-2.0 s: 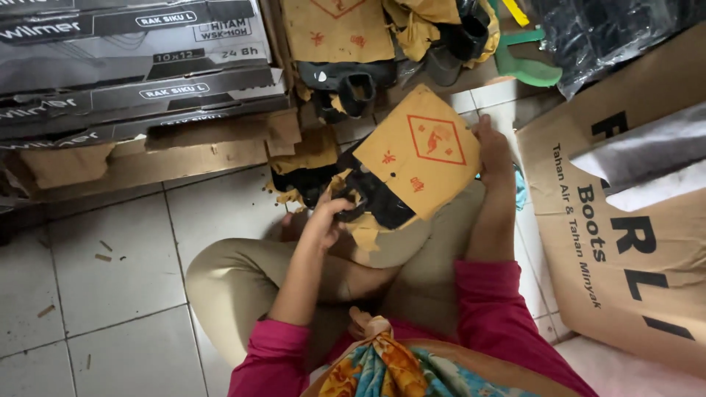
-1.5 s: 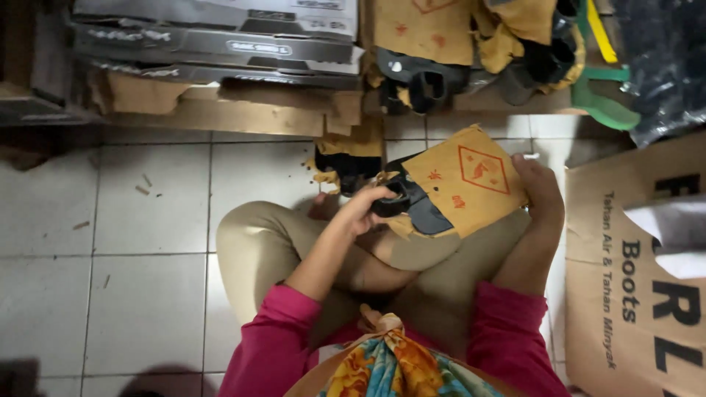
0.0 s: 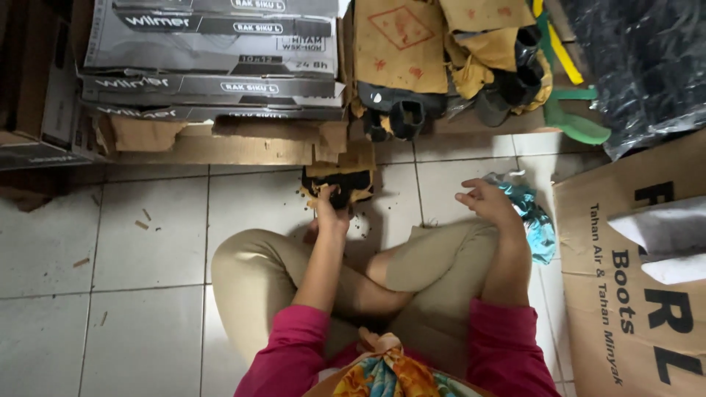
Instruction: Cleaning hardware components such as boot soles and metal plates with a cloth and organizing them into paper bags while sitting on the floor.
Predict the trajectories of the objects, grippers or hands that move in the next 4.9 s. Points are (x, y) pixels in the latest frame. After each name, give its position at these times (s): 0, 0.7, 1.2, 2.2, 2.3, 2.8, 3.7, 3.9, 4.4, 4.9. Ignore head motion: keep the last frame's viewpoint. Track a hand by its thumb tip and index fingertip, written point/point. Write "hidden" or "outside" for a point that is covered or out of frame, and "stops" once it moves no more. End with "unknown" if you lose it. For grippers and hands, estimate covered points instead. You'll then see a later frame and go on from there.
hoe head in yellow paper sleeve: (400, 53) (400, 54) (396, 83) (403, 112) (404, 106) (428, 98) (454, 170) (438, 218) (395, 172) (339, 170)
teal cleaning cloth: (529, 218) (529, 218) (529, 218) (502, 205) (515, 206) (444, 123) (471, 177) stops
left hand: (335, 185)/(335, 190) (350, 189)/(330, 187) (387, 143)/(397, 135) (407, 192)/(389, 166) (406, 191)/(387, 158) (405, 200)/(392, 163) (395, 220)/(403, 194) (379, 239)/(385, 229) (393, 202)/(385, 195) (342, 175)/(339, 175)
right hand: (458, 196)/(464, 185) (388, 145)/(408, 93) (387, 168)/(395, 119) (504, 209)/(505, 200) (518, 191)/(519, 183) (386, 127)/(389, 107) (540, 166)/(538, 152) (499, 151)/(496, 154) (468, 175)/(471, 168) (460, 186)/(462, 177)

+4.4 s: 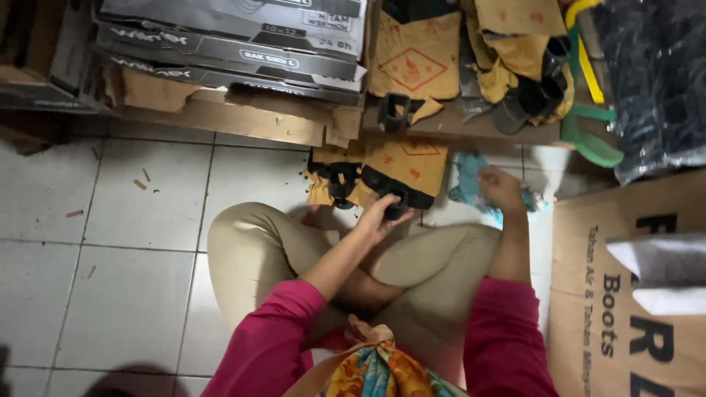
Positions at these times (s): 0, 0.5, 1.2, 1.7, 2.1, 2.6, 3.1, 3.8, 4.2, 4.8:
hoe head in yellow paper sleeve: (404, 168) (348, 158) (352, 163) (348, 164) (337, 168) stops
hoe head in slanted yellow paper sleeve: (416, 50) (416, 50) (416, 50) (416, 50) (416, 50) (416, 50) (409, 34) (430, 21) (467, 48) (485, 26)
left hand: (398, 197)/(391, 190) (351, 164)/(347, 163) (344, 153)/(337, 160) (343, 174)/(333, 182) (355, 163)/(353, 153) (380, 153)/(385, 143) (379, 153)/(386, 141) (370, 129)/(369, 116) (470, 71)/outside (510, 8)/outside
right hand: (475, 181)/(479, 174) (467, 191)/(470, 182) (467, 194)/(469, 186) (463, 189)/(466, 179) (428, 101)/(433, 85) outside outside outside (487, 49)/(511, 13) (469, 205)/(485, 182)

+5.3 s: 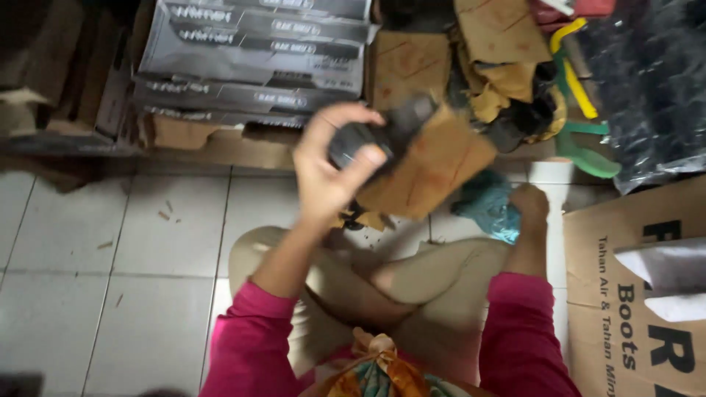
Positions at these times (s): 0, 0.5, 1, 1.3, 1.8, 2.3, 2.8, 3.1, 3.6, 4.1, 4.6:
hoe head in slanted yellow paper sleeve: (419, 160) (410, 208) (406, 205) (404, 208) (413, 213) (418, 201) (206, 228) (154, 234) (227, 206) (253, 195) (260, 197)
teal cleaning cloth: (488, 205) (454, 197) (436, 203) (432, 209) (428, 222) stops
left hand: (385, 149)/(375, 120) (410, 191)/(393, 175) (399, 191)/(374, 177) (392, 195)/(375, 178) (406, 213)/(396, 183) (396, 223)/(390, 193) (185, 253)/(157, 225) (104, 287)/(107, 287) (212, 242)/(217, 239) (255, 224)/(255, 224) (246, 221)/(243, 221)
right hand: (514, 198)/(516, 194) (459, 187)/(460, 176) (413, 225)/(416, 211) (420, 240)/(418, 223) (420, 203)/(427, 187) (435, 192)/(447, 184) (418, 189)/(419, 175) (412, 207)/(407, 197) (410, 232)/(408, 218) (409, 229)/(409, 211) (418, 163)/(426, 157)

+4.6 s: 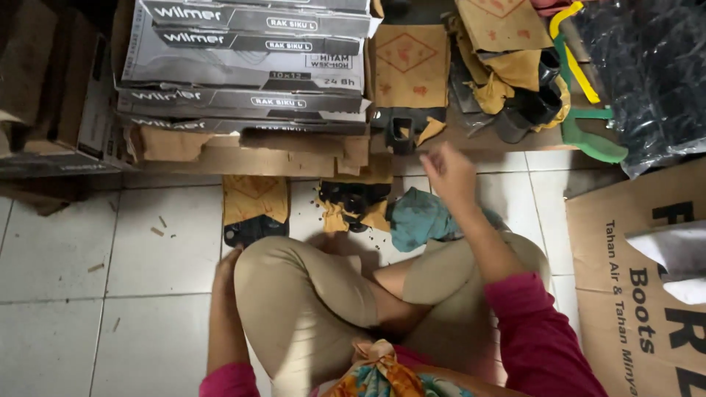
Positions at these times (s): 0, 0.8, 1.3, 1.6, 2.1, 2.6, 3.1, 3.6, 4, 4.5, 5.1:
hoe head in yellow paper sleeve with loose scrap: (410, 75) (417, 62) (429, 73) (428, 97) (435, 110) (428, 153) (424, 153) (427, 150) (427, 150) (392, 116) (150, 267)
teal cleaning cloth: (428, 218) (428, 218) (428, 218) (428, 218) (455, 213) (416, 131) (426, 120) (488, 149) (458, 202) stops
left hand: (245, 230)/(241, 229) (404, 125)/(424, 129) (412, 139)/(420, 138) (420, 156)/(419, 156) (429, 180)/(424, 168) (427, 224)/(421, 211) (426, 229)/(420, 213) (417, 223)/(408, 209) (417, 231)/(410, 210) (343, 248)/(341, 216) (187, 336)/(183, 313)
right hand: (421, 161)/(429, 154) (399, 131)/(401, 109) (406, 152)/(412, 119) (451, 187)/(459, 182) (444, 196)/(450, 187) (423, 153)/(427, 137) (427, 122)/(424, 118) (486, 159)/(491, 146) (477, 161)/(471, 156) (483, 170)/(477, 150) (458, 187)/(448, 176)

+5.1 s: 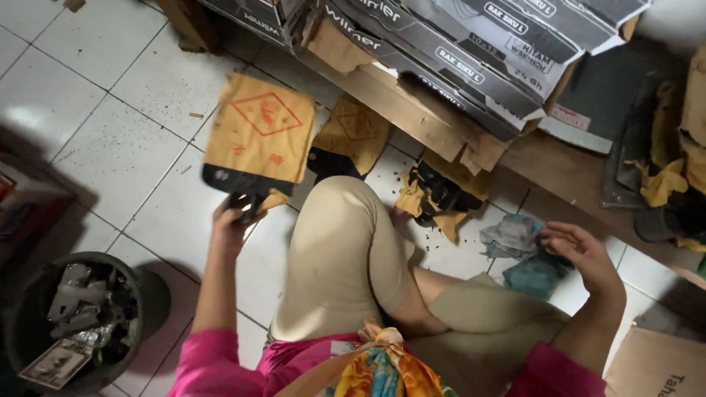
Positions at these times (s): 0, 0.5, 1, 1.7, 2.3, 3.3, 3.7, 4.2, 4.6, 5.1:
hoe head in yellow paper sleeve with loose scrap: (258, 138) (339, 131) (342, 135) (344, 144) (350, 147) stops
hoe head in ragged yellow paper sleeve: outside outside outside outside outside outside (682, 104) (629, 124) (634, 146) (625, 142)
teal cleaning cloth: (525, 256) (525, 256) (525, 256) (525, 256) (525, 256) (525, 256) (525, 256) (525, 256) (543, 277) (542, 275)
left hand: (244, 213)/(249, 193) (316, 172)/(325, 165) (322, 172)/(320, 172) (317, 178)/(313, 174) (332, 165)/(319, 152) (522, 213)/(535, 200) (526, 231)/(543, 208) (571, 225)/(563, 199) (631, 183)/(590, 194) (601, 203)/(568, 196)
right hand: (555, 243)/(548, 226) (542, 249)/(539, 234) (541, 249)/(540, 235) (535, 248)/(543, 237) (585, 172)/(610, 158) outside (668, 137)/(669, 140) (557, 162)/(573, 157) (514, 251)/(544, 240) (548, 273)/(553, 258)

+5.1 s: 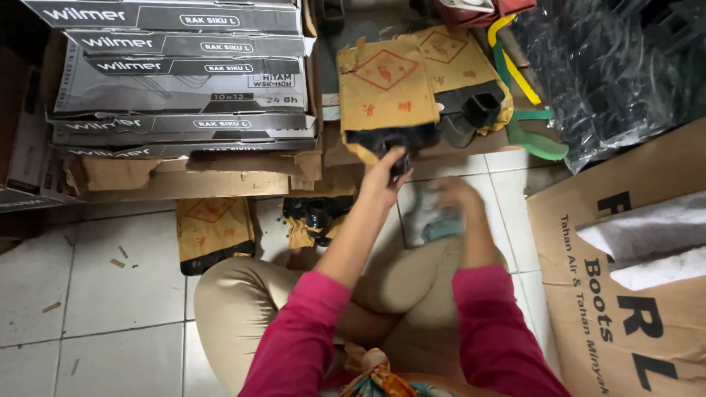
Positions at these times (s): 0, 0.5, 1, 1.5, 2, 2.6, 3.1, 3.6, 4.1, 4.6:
hoe head in ragged yellow paper sleeve: (386, 94) (374, 155) (368, 163) (383, 157) (388, 156) (111, 245) (151, 266) (190, 234) (188, 238) (202, 234)
teal cleaning cloth: (435, 214) (412, 173) (394, 137) (436, 192) (441, 214) stops
left hand: (404, 147)/(388, 153) (376, 221)/(362, 214) (376, 221)/(363, 213) (368, 223)/(355, 215) (366, 230)/(354, 210) (143, 343)/(113, 325) (164, 317)/(159, 309) (193, 267)/(190, 270) (199, 273)/(199, 279) (207, 271)/(200, 270)
right hand: (437, 210)/(434, 195) (409, 180)/(414, 156) (385, 128)/(384, 101) (449, 188)/(444, 171) (419, 178)/(427, 172) (189, 243)/(187, 227) (266, 233)/(261, 219) (299, 275)/(291, 270) (296, 299)/(292, 286) (403, 197)/(393, 191)

